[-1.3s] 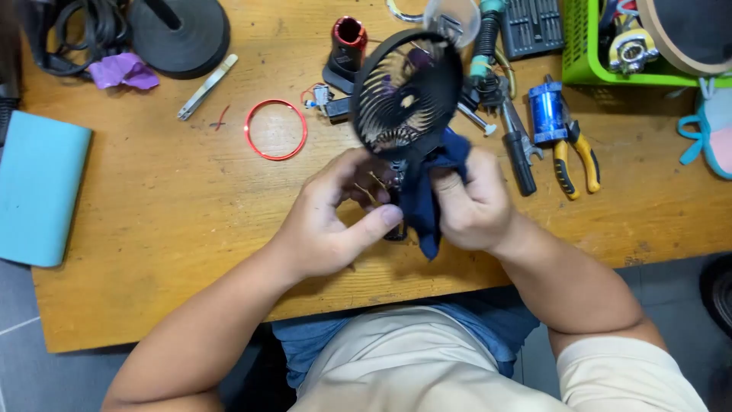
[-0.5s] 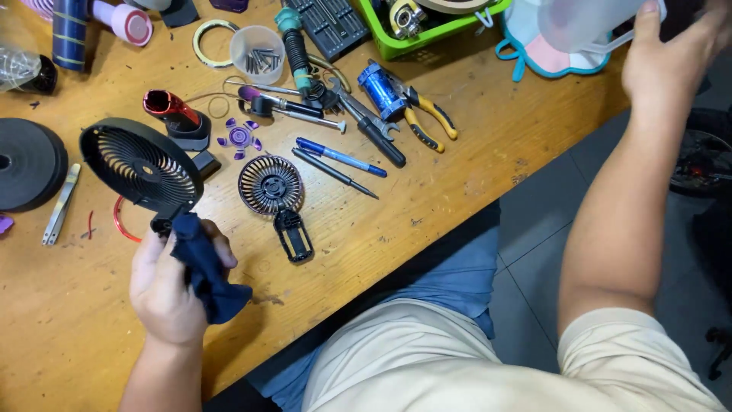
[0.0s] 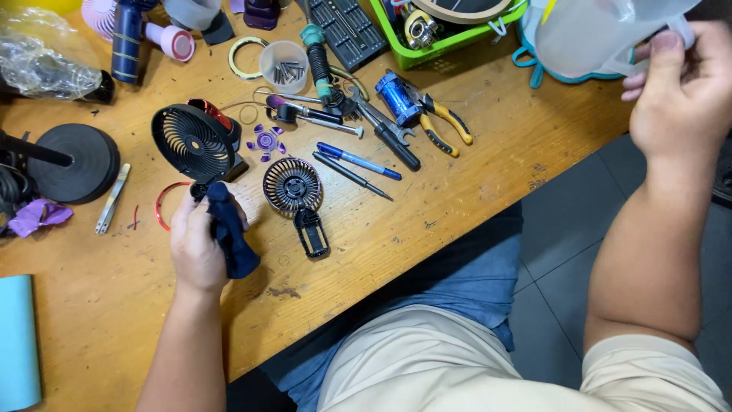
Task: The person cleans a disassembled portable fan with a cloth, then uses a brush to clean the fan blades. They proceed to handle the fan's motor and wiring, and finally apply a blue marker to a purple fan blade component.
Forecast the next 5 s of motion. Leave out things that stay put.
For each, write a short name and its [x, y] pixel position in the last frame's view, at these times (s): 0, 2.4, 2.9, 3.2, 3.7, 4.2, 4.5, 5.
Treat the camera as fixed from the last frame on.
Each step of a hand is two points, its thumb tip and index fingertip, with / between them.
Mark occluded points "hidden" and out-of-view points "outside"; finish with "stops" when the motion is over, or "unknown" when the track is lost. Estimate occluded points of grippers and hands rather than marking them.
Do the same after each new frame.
black fan grille housing with spiral slats: [197, 151] [181, 151] [190, 142] [222, 135] [222, 147] [228, 139] [206, 151] [253, 126]
navy blue cloth: [231, 232] hidden [218, 193] [259, 204] [269, 217] [270, 210] [255, 215] [267, 189]
translucent plastic pitcher: [606, 32] hidden hidden hidden outside [506, 0] hidden hidden
left hand: [209, 200]/[230, 199] [259, 193]/[247, 158] [249, 180]/[249, 157] [257, 179]/[254, 165] [257, 193]/[256, 178] [243, 178]/[260, 178] [222, 190]/[241, 191] [255, 186]/[258, 178]

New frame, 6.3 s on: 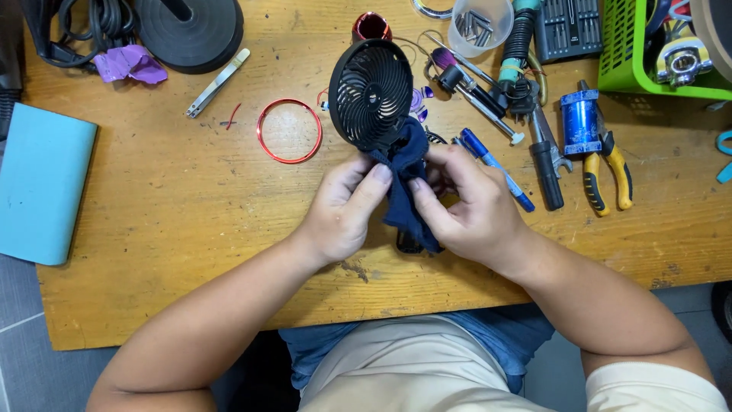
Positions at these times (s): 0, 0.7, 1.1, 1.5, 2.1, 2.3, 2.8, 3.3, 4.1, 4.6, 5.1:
black fan grille housing with spiral slats: [373, 108] [383, 101] [386, 114] [449, 170] [451, 174] [471, 163] [484, 143] [481, 150] [440, 187] [458, 187] [455, 181]
navy blue cloth: [406, 183] [400, 189] [405, 197] [411, 248] [401, 250] [393, 246] [393, 158] [417, 185] [418, 234] [421, 240] [429, 236]
left hand: [389, 165]/[409, 160] [382, 164]/[393, 156] [376, 165]/[393, 147] [414, 210]/[433, 203] [422, 209]/[418, 221] [421, 208]/[421, 217] [357, 147]/[406, 136] [402, 213]/[420, 203] [422, 225]/[414, 244] [436, 231]/[437, 247] [452, 225]/[437, 249]
right hand: [418, 178]/[412, 157] [407, 207]/[421, 166] [463, 148]/[441, 143] [480, 149]/[481, 104] [480, 157]/[494, 114] [505, 141]/[519, 100] [525, 124]/[539, 81] [519, 138]/[534, 93] [476, 179]/[478, 144] [502, 173]/[498, 130] [493, 164]/[482, 123]

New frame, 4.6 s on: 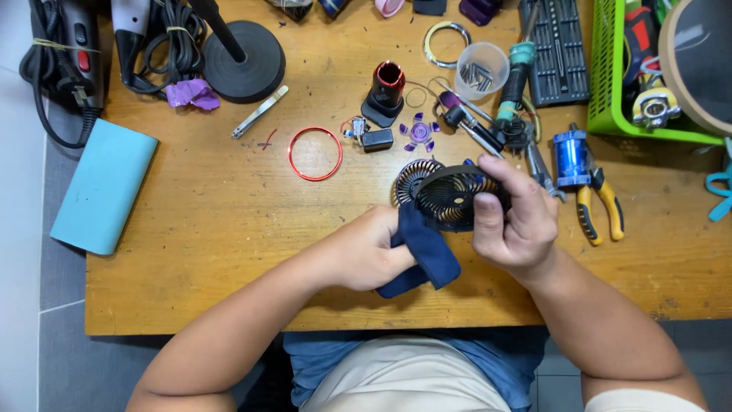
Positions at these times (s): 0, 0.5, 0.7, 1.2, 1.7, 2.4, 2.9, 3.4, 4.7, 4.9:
black fan grille housing with spiral slats: [453, 200] [450, 195] [450, 185] [458, 190] [475, 174] [459, 176] [457, 175] [448, 171] [461, 170] [478, 161]
navy blue cloth: [421, 247] [428, 243] [430, 244] [426, 232] [429, 236] [417, 224] [422, 237] [419, 235] [415, 234] [426, 231]
left hand: [435, 240]/[435, 254] [448, 234]/[435, 254] [443, 229]/[437, 247] [424, 211]/[427, 233] [421, 222]/[439, 234] [405, 224]/[412, 215] [422, 230]/[444, 230] [448, 232]/[413, 269] [445, 225]/[408, 263] [436, 224]/[443, 233]
right hand: [488, 187]/[486, 153] [480, 179]/[472, 146] [466, 184]/[467, 148] [468, 182]/[479, 142] [505, 155]/[509, 120] [476, 168]/[491, 130] [490, 171]/[493, 127] [506, 187]/[506, 121] [473, 164]/[489, 127] [490, 156]/[513, 118]

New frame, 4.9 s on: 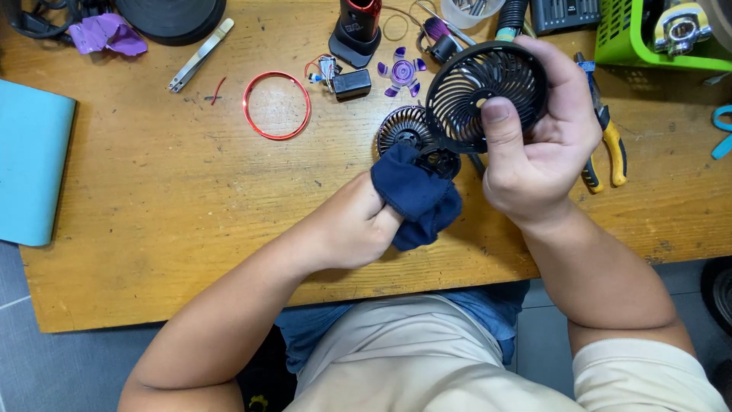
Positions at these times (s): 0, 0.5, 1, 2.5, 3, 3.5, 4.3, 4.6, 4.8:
black fan grille housing with spiral slats: [478, 109] [443, 143] [493, 85] [397, 59] [381, 56] [402, 65] [466, 155] [457, 160] [479, 146]
navy blue cloth: [416, 197] [406, 222] [432, 176] [401, 163] [394, 155] [408, 163] [402, 232] [403, 242] [401, 235]
left hand: [428, 189]/[436, 198] [426, 198]/[425, 221] [416, 238]/[448, 185] [411, 151]/[406, 155] [395, 135]/[407, 119] [396, 142]/[418, 129] [399, 163]/[447, 212] [409, 188]/[450, 216] [407, 194]/[445, 230]
right hand: [493, 101]/[523, 48] [452, 142]/[477, 87] [506, 85]/[540, 30] unknown

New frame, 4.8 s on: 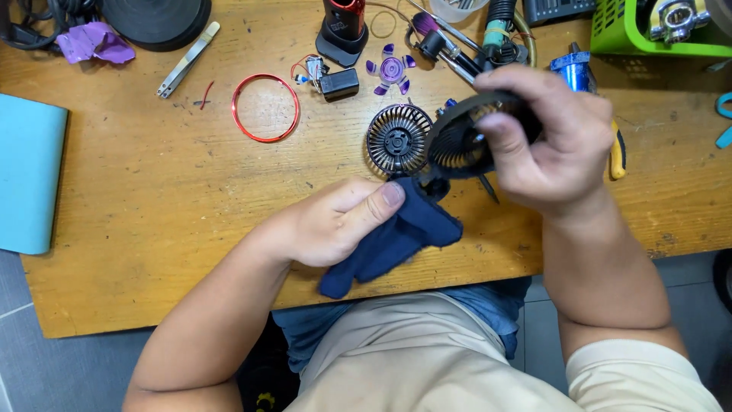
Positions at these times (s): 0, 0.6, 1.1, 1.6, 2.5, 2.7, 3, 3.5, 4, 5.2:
black fan grille housing with spiral slats: [471, 142] [487, 117] [345, 73] [364, 98] [343, 71] [347, 70] [350, 73] [358, 76] [346, 78] [393, 123]
navy blue cloth: [395, 235] [310, 180] [282, 151] stops
pink-bristled brush with black handle: [452, 53] [452, 53] [452, 53] [454, 49] [383, 196] [382, 190] [383, 201] [401, 160] [412, 165] [442, 153]
left hand: [397, 194]/[440, 229] [324, 204]/[291, 134] [322, 135]/[375, 147] [396, 164]/[378, 130] [334, 114]/[379, 108] [338, 119]/[373, 110] [338, 122]/[371, 102] [340, 119]/[373, 108] [337, 124]/[378, 109] [358, 151]/[368, 188]
right hand: [481, 120]/[484, 81] [544, 78]/[521, 60] [563, 83]/[528, 31] [458, 64]/[477, 48] [378, 219]/[373, 200] [373, 217]/[375, 198] [378, 222]/[375, 204] [403, 186]/[397, 169] [412, 191]/[406, 168] [438, 172]/[442, 154]

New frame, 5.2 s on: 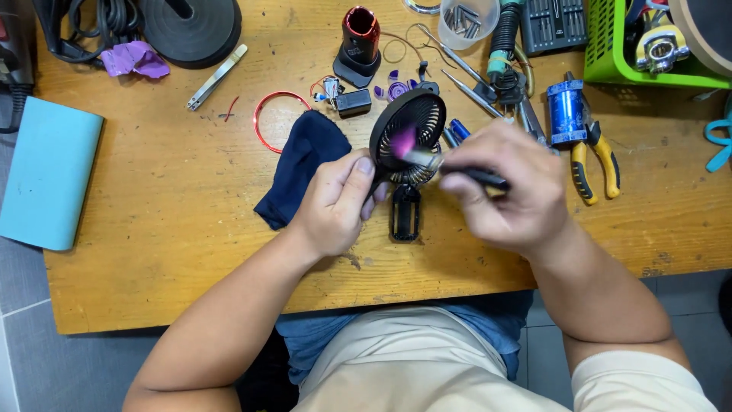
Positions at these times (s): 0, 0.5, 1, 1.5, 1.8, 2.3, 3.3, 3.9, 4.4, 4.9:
black fan grille housing with spiral slats: [403, 137] [391, 133] [403, 145] [408, 146] [403, 140] [394, 134] [407, 146] [414, 150] [308, 201] [275, 181]
pink-bristled brush with black handle: [446, 165] [457, 172] [440, 175] [489, 148] [493, 152] [480, 143] [495, 137] [441, 190] [473, 136] [484, 120]
left hand: [370, 161]/[377, 196] [358, 150]/[372, 184] [370, 159]/[381, 198] [371, 164]/[369, 200] [365, 159]/[366, 195] [360, 152]/[368, 191] [370, 160]/[375, 200] [375, 163]/[368, 202] [278, 225]/[294, 246] [272, 213]/[245, 186]
right hand: [443, 180]/[446, 165] [450, 168]/[459, 170] [429, 196]/[438, 175] [495, 164]/[506, 140] [491, 162]/[500, 142] [472, 144]/[486, 141] [488, 142]/[503, 128] [435, 199]/[439, 185] [471, 140]/[477, 130] [480, 128]/[484, 116]

